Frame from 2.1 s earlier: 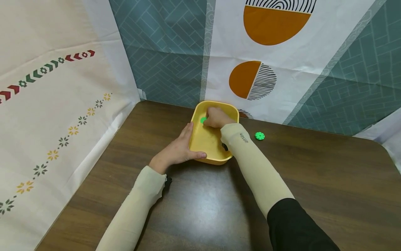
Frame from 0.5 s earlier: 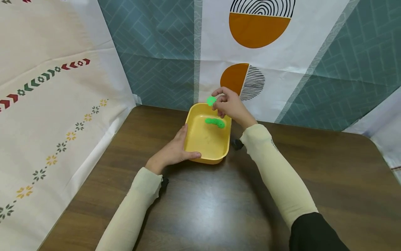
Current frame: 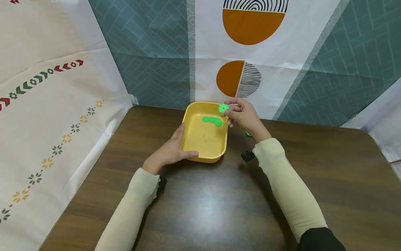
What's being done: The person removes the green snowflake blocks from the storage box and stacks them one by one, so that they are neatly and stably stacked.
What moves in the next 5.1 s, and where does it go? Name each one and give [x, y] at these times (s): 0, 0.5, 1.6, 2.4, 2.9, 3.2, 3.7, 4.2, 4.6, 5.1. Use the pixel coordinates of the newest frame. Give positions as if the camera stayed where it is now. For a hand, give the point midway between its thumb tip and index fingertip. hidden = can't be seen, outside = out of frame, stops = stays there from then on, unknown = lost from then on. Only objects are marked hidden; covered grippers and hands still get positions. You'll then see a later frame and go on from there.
green snowflake block: [224, 108] [227, 121] [255, 125] [252, 130] stops
right hand: [222, 108] [228, 120] [256, 125] [255, 129] stops

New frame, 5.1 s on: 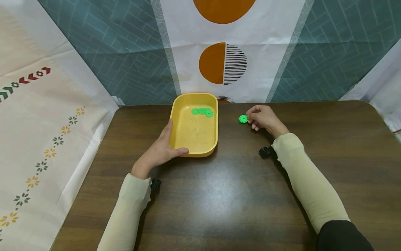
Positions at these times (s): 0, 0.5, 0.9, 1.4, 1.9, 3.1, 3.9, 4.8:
green snowflake block: [195, 111] [195, 111] [195, 111] [195, 111] [195, 111] [184, 118] [182, 118] [195, 99]
right hand: [246, 116] [240, 104] [222, 92] [200, 88] [187, 95] [182, 119] [181, 120] [191, 101]

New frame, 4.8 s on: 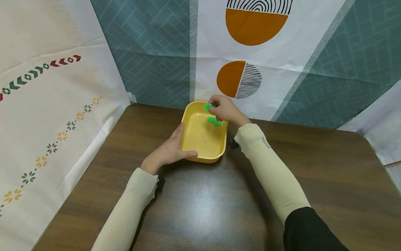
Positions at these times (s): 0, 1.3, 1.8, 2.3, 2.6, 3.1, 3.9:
green snowflake block: [209, 107] [228, 119] stops
right hand: [206, 108] [226, 119] [226, 120] [227, 121] stops

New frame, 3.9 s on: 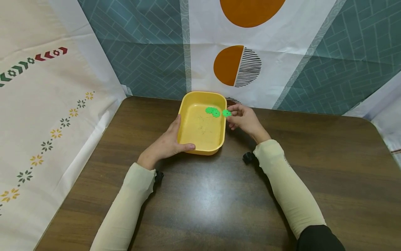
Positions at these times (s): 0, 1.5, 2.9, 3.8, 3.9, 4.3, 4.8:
green snowflake block: [227, 113] [247, 111] [251, 121] stops
right hand: [225, 114] [247, 114] [251, 122] [252, 122] [252, 122] [250, 115] [238, 99]

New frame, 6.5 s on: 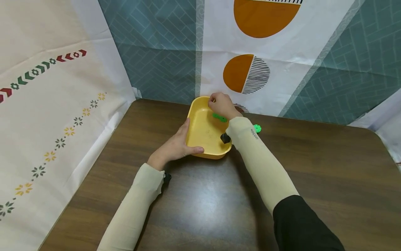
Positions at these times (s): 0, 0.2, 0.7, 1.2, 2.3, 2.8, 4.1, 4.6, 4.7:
green snowflake block: [216, 116] [216, 116] [203, 121] [203, 120] [201, 102] [211, 89] [236, 117] stops
right hand: [208, 103] [208, 107] [199, 111] [204, 118] [200, 104] [211, 88] [234, 117] stops

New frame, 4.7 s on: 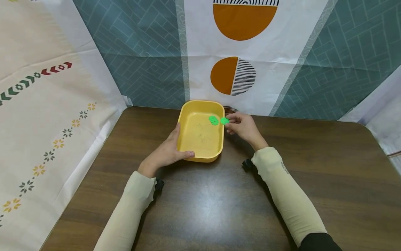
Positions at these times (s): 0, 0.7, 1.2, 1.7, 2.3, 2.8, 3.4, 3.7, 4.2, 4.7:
green snowflake block: [224, 121] [224, 121] [224, 121] [227, 121] [245, 121] [249, 127] stops
right hand: [223, 122] [223, 123] [223, 123] [226, 122] [246, 122] [249, 128] [249, 128] [249, 128] [249, 128] [249, 125]

